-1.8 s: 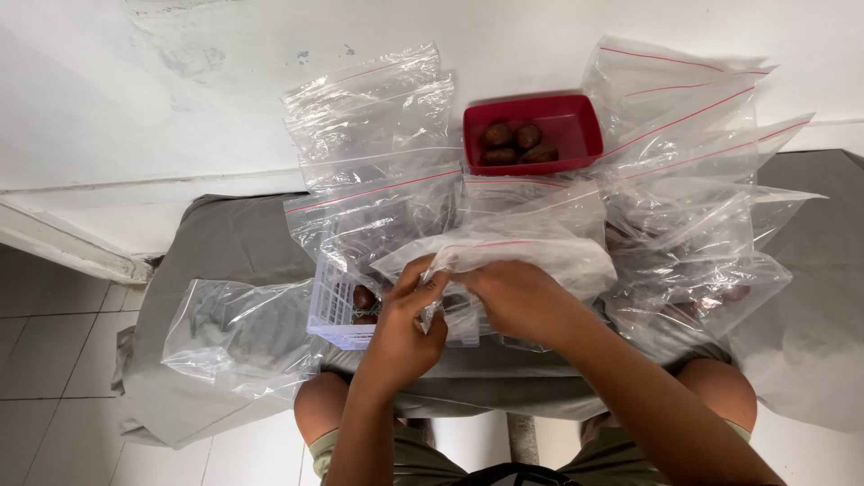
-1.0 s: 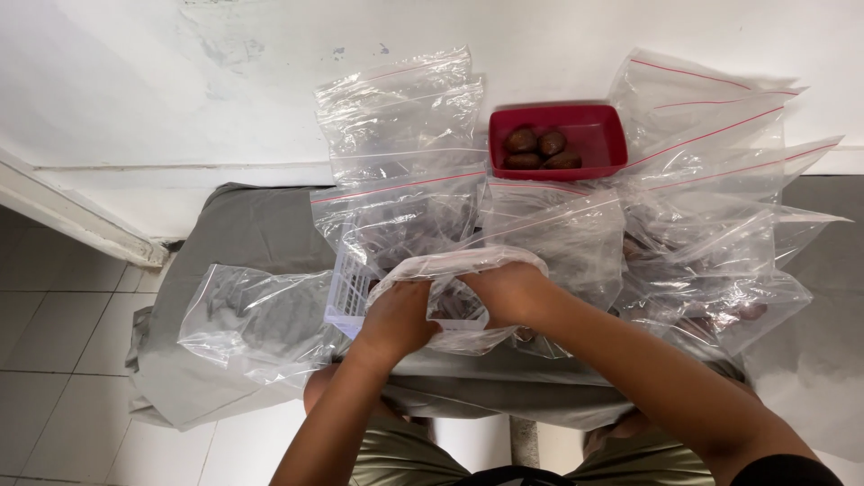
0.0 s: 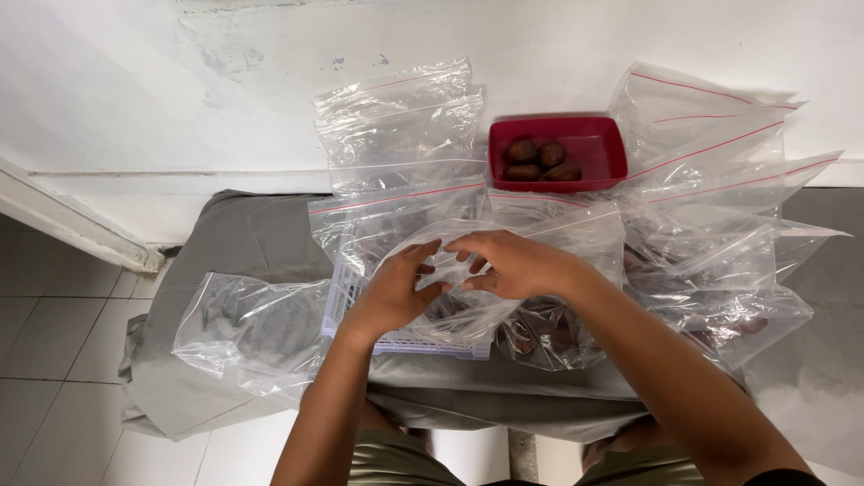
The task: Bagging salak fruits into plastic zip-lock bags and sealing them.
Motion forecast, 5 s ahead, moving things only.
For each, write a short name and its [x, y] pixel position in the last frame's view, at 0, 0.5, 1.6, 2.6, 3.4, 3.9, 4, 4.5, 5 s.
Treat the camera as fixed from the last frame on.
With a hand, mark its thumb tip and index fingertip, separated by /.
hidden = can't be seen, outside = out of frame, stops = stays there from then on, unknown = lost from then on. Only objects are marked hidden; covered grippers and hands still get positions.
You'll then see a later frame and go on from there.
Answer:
clear zip-lock bag with red seal line: [443, 286] [458, 284] [458, 284] [468, 277] [471, 287] stops
elongated brown salak fruit: [521, 173] hidden [513, 156] [516, 271] stops
round brown salak fruit: [521, 151] [521, 151] [521, 151] [521, 151] [521, 151] [521, 150] [521, 151] [518, 151] [506, 209]
left hand: [443, 289]/[441, 243] [476, 213]/[489, 201] [480, 182]/[482, 160] [479, 307]/[454, 255] [506, 227]/[509, 216] [517, 170]/[508, 165] [520, 172]/[510, 170] [515, 153]/[511, 143] [471, 223]/[481, 207]
right hand: [467, 288]/[451, 255] [512, 177]/[512, 167] [529, 129]/[518, 145] [511, 262]/[505, 246] [530, 209]/[519, 211] [524, 164]/[525, 137] [524, 171]/[528, 135] [527, 163]/[532, 144] [503, 212]/[504, 191]

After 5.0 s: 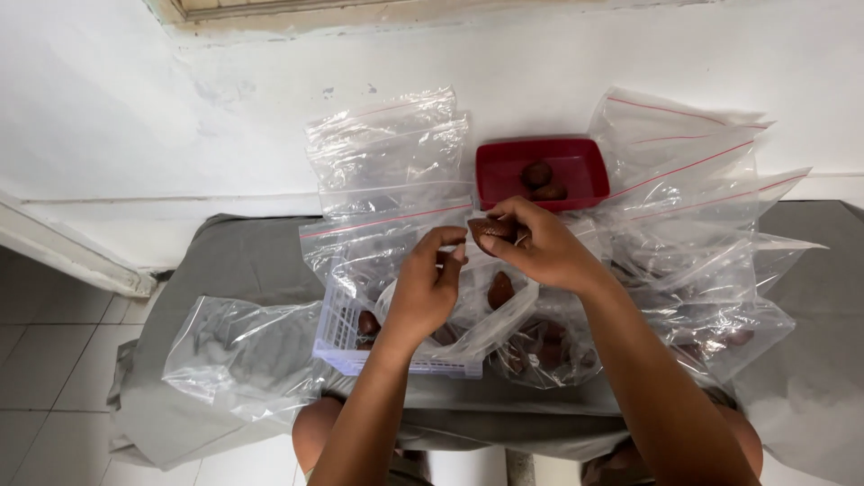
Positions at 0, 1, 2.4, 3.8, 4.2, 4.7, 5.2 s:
clear zip-lock bag with red seal line: [462, 308] [453, 298] [462, 313] [452, 303] [440, 298] [458, 309] [458, 309]
round brown salak fruit: [490, 232] [477, 313] [470, 320] stops
round brown salak fruit: [536, 174] [536, 174] [529, 179] [481, 283] [485, 283] [476, 292] [476, 292]
left hand: [456, 247]/[466, 231] [462, 331]/[438, 281] [523, 198]/[525, 197] [467, 319]/[441, 280] [488, 310]/[485, 282] [534, 200]/[537, 188] [540, 192]/[537, 188]
right hand: [486, 235]/[488, 214] [479, 306]/[467, 296] [532, 203]/[532, 161] [487, 297]/[479, 276] [489, 293]/[478, 277] [537, 186]/[531, 173] [550, 199]/[547, 184]

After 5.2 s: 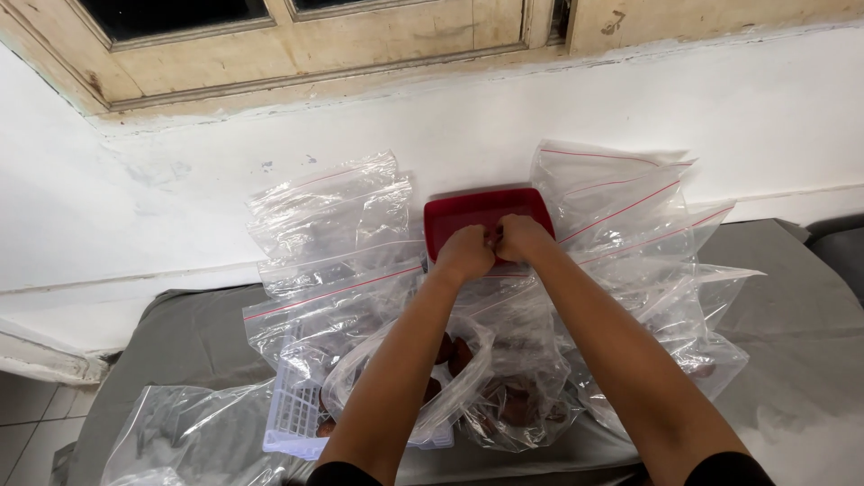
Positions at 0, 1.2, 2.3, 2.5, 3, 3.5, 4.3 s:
clear zip-lock bag with red seal line: [421, 382] [421, 382] [396, 391] [377, 385] [351, 396] [347, 412] [353, 402]
elongated brown salak fruit: [460, 356] hidden [439, 367] hidden hidden hidden hidden
round brown salak fruit: [431, 389] [431, 389] [398, 405] hidden hidden hidden hidden
oval brown salak fruit: [494, 240] [432, 355] hidden hidden hidden hidden hidden
left hand: [489, 245]/[487, 240] [349, 399]/[335, 376] [329, 398]/[334, 383] [296, 394]/[288, 392] [261, 413]/[259, 416] [267, 432]/[279, 417] [260, 425]/[264, 414]
right hand: [501, 250]/[498, 234] [432, 371]/[428, 342] [469, 359]/[460, 331] [458, 349]/[455, 324] [427, 350]/[425, 339] [426, 383]/[416, 380] [441, 349]/[426, 351]

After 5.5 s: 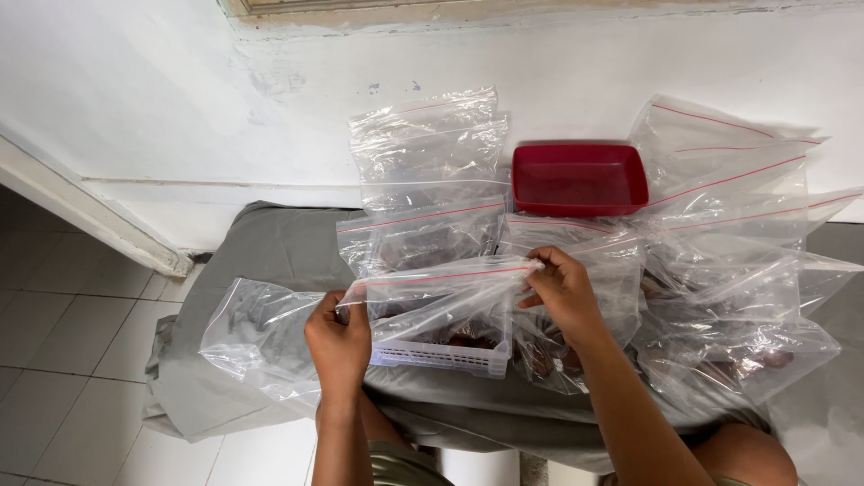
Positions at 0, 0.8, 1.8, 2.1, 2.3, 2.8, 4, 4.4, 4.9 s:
clear zip-lock bag with red seal line: [439, 302] [444, 302] [442, 306] [433, 304] [431, 309] [450, 304] [447, 313] [450, 317] [457, 318]
left hand: [359, 294]/[362, 311] [346, 325]/[356, 308] [365, 314]/[367, 325] [336, 318]/[334, 332] [322, 321]/[320, 341] [353, 340]/[358, 326] [357, 351]/[353, 307] [390, 353]/[381, 320] [385, 332]/[372, 327]
right hand: [530, 275]/[524, 263] [546, 282]/[554, 288] [542, 286]/[527, 283] [542, 285]/[527, 279] [538, 290]/[523, 286] [562, 269]/[551, 258] [425, 337]/[419, 348] [432, 333]/[434, 339] [453, 321]/[451, 335]

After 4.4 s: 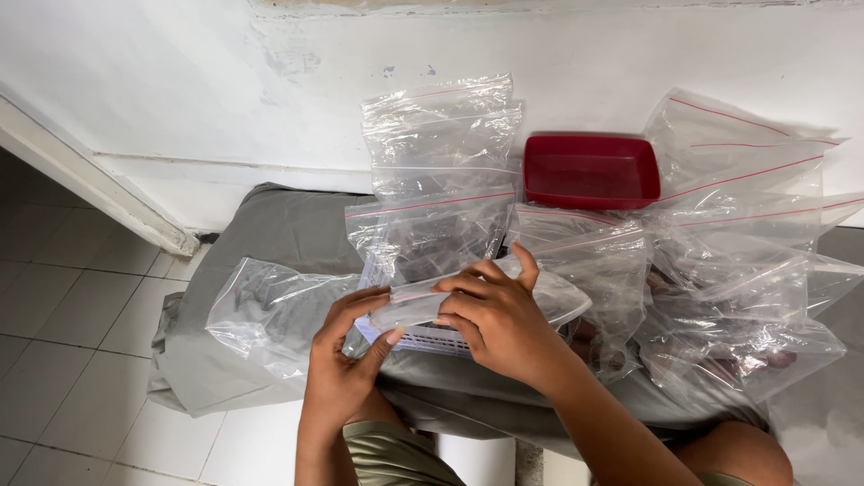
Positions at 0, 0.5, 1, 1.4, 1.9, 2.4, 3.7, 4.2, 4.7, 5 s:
left hand: [399, 332]/[391, 299] [394, 313]/[381, 307] [390, 313]/[399, 302] [397, 321]/[392, 327] [387, 320]/[383, 329] [390, 319]/[383, 329] [426, 328]/[426, 318] [451, 322]/[453, 318] [441, 310]/[457, 314] [452, 309]/[452, 303]
right hand: [440, 315]/[442, 321] [462, 304]/[459, 317] [432, 317]/[437, 302] [412, 315]/[414, 323] [420, 312]/[424, 315] [434, 309]/[439, 312] [467, 304]/[456, 320] [487, 300]/[469, 317] [473, 300]/[475, 311] [482, 302]/[484, 308]

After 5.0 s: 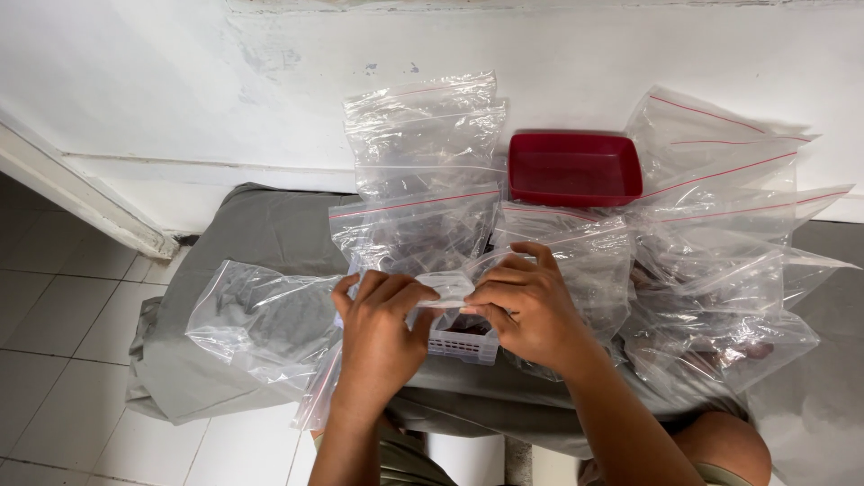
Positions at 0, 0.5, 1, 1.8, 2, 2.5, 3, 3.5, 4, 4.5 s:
left hand: [434, 310]/[435, 304] [445, 305]/[437, 305] [443, 308]/[432, 312] [440, 301]/[435, 301] [437, 299]/[438, 291] [437, 299]/[453, 298] [442, 303]/[449, 303] [458, 286]/[457, 288] [447, 287]/[447, 285] [437, 282]/[435, 286]
right hand: [464, 302]/[466, 309] [461, 303]/[464, 301] [455, 299]/[459, 300] [456, 300]/[460, 300] [458, 299]/[458, 299] [461, 297]/[462, 300] [470, 294]/[475, 298] [481, 275]/[484, 280] [485, 268]/[486, 269] [481, 266]/[487, 272]

